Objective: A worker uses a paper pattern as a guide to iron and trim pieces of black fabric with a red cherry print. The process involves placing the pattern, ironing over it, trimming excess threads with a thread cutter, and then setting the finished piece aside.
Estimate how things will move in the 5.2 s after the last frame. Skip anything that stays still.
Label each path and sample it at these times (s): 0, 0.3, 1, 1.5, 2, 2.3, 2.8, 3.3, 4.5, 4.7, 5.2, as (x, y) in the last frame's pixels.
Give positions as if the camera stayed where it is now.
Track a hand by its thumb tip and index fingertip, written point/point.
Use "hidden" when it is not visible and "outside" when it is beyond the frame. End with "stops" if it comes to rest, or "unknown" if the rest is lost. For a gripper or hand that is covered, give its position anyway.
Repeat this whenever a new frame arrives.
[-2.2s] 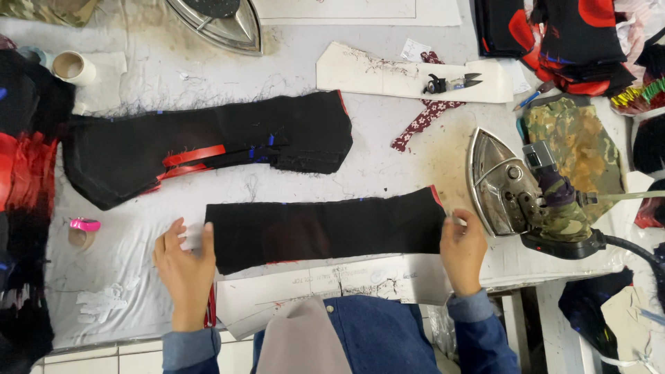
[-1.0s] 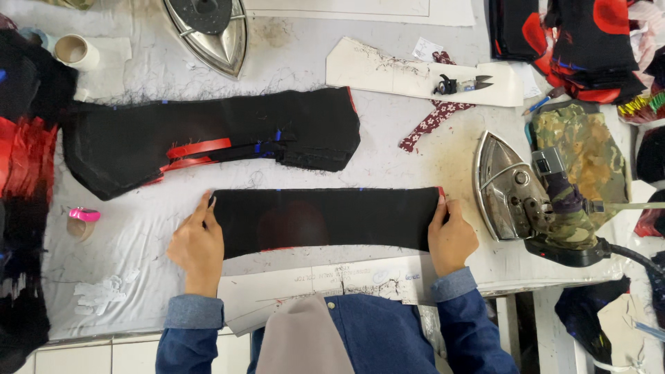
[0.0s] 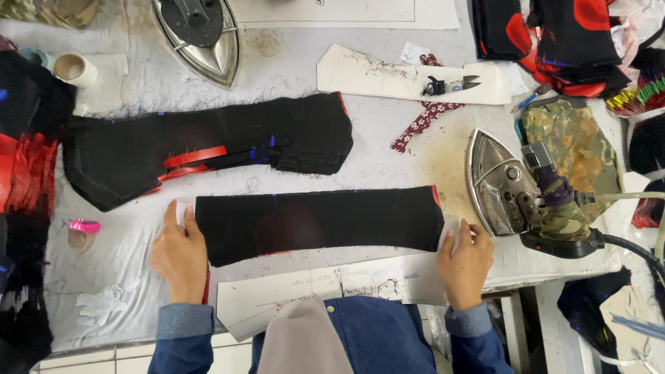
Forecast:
white paper collar pattern: (332, 283) (333, 285) (340, 285) (333, 283) (322, 209) (326, 222) stops
left hand: (190, 210)/(175, 205) (231, 248)/(166, 224) (204, 260)/(200, 254) (137, 299)/(187, 277) (223, 233)/(213, 250) (229, 247)/(215, 264) (228, 249)/(215, 263) (219, 241)/(207, 247) (211, 235)/(192, 251) (211, 230)/(193, 249) (202, 237)/(186, 252)
right hand: (450, 234)/(461, 225) (439, 252)/(454, 249) (430, 279)/(445, 271) (453, 272)/(448, 266) (419, 200)/(435, 192) (419, 210)/(434, 202) (416, 210)/(434, 204) (417, 231)/(433, 214) (409, 245)/(405, 232) stops

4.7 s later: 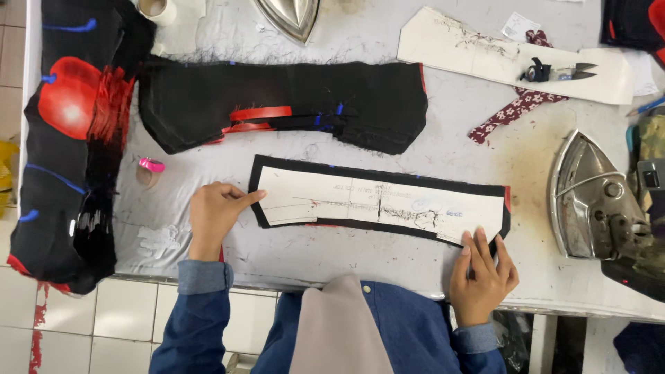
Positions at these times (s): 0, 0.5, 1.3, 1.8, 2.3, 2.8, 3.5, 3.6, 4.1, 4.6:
red thread cutter: (221, 255) (221, 255) (249, 234) (471, 288) (457, 270) (445, 252) (443, 278) (433, 273) (323, 245) (314, 242)
left hand: (265, 193)/(246, 208) (256, 198)/(239, 210) (246, 245)/(246, 235) (439, 276)/(423, 272) (434, 241)/(446, 225) (429, 235)/(448, 230) (425, 245)/(451, 238) (403, 243)/(425, 236) (309, 230)/(321, 213) (303, 229)/(317, 213)
right hand: (468, 248)/(466, 233) (469, 248)/(468, 234) (466, 270)/(457, 259) (469, 272)/(444, 258) (453, 259)/(431, 273) (446, 245)/(428, 265) (445, 271)/(424, 282) (432, 268)/(412, 278) (332, 239)/(314, 261) (327, 233)/(311, 256)

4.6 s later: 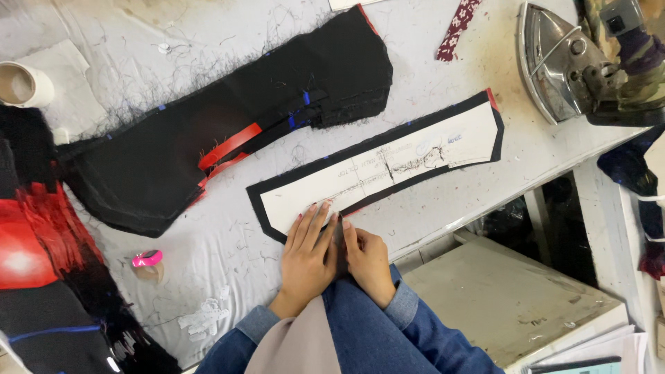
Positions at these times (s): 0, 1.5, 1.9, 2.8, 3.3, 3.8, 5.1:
black cherry-print fabric piece: (380, 166) (387, 165) (372, 170) (361, 174) stops
red thread cutter: (342, 237) (243, 258) stops
steam iron with camouflage-wrapped handle: (588, 69) (588, 69) (588, 69) (547, 125) (477, 178) (490, 163) (456, 169)
left hand: (332, 235)/(337, 214) (373, 213)/(385, 200) (434, 186)/(420, 167) (427, 167)/(409, 169) (411, 173)/(391, 165) (386, 194)/(352, 178) (343, 209)/(319, 195)
right hand: (348, 221)/(343, 248) (448, 178)/(444, 174) (437, 166)/(439, 165) (581, 154)/(564, 127) (466, 206)/(466, 176) (489, 176)/(491, 151) (462, 195)/(456, 167)

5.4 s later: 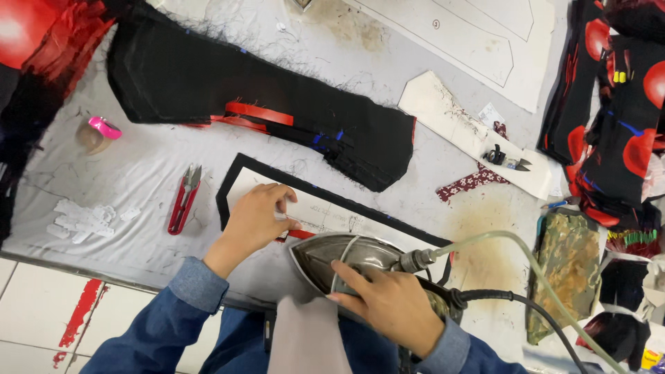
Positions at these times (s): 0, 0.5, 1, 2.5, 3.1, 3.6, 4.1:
black cherry-print fabric piece: (332, 217) (332, 217) (332, 217) (359, 230) (286, 104) (269, 97) (269, 97)
steam iron with camouflage-wrapped handle: (362, 273) (330, 236) (448, 291) (527, 285) stops
black cherry-print fabric piece: (19, 68) (19, 68) (19, 68) (19, 68) (19, 68) (19, 68) (5, 64)
left hand: (298, 225)/(293, 206) (232, 200)/(242, 191) (294, 231)/(281, 183) (253, 167)/(240, 173) (127, 58)/(106, 39) outside outside
right hand: (333, 297)/(340, 265) (297, 246)/(308, 219) (459, 301)/(466, 284) (444, 254)/(441, 259) (399, 145)/(425, 138) (99, 124)/(113, 112) (83, 108)/(85, 80)

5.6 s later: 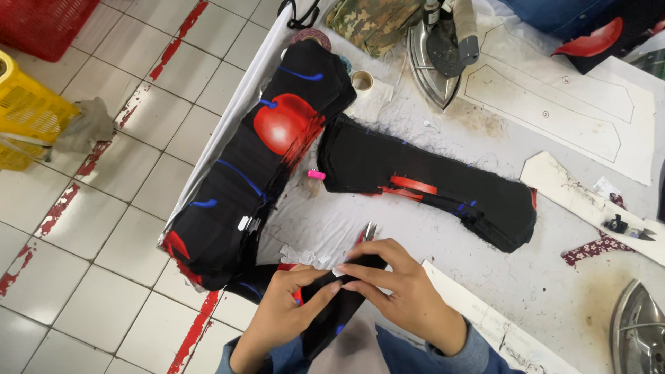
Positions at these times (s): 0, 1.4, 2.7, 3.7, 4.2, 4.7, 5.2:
white paper collar pattern: (473, 317) (473, 317) (473, 317) (477, 334) (483, 339) stops
black cherry-print fabric piece: (317, 296) (309, 300) (227, 318) (359, 315) (514, 351) (543, 298) (477, 288)
small white sticker label: (339, 271) hidden (304, 244) hidden hidden hidden hidden
left hand: (339, 286)/(345, 287) (344, 289)/(349, 285) (224, 309)/(222, 329) (377, 304)/(375, 296) (518, 344)/(508, 358) (428, 258)/(448, 262) (401, 248)/(387, 241)
right hand: (349, 281)/(338, 269) (353, 281)/(342, 274) (301, 251)/(304, 249) (455, 303)/(464, 304) (546, 352)/(545, 354) outside (579, 331)/(593, 335)

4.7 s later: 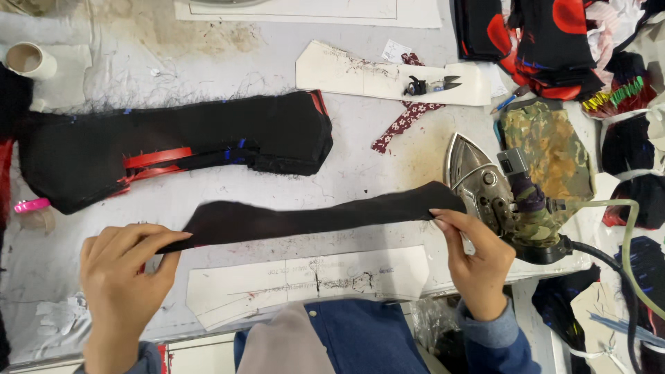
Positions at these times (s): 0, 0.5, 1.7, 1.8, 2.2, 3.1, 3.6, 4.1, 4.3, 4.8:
white paper collar pattern: (312, 279) (312, 279) (312, 279) (312, 279) (308, 282) (298, 221) stops
black cherry-print fabric piece: (317, 219) (304, 225) (292, 220) stops
left hand: (170, 243)/(188, 238) (190, 231)/(171, 232) (170, 219)/(163, 225) (159, 224)/(150, 227) (215, 297)/(197, 307) (197, 230)/(182, 245) (201, 227)/(185, 239) (199, 228)/(183, 239) (196, 229)/(182, 242) (183, 234)/(169, 237)
right hand: (440, 222)/(435, 216) (416, 214)/(433, 210) (411, 200)/(415, 213) (415, 207)/(422, 213) (404, 274)/(427, 252) (402, 201)/(415, 201) (400, 205)/(413, 205) (404, 242)/(406, 224) (400, 243)/(402, 225) (396, 242)/(395, 227)

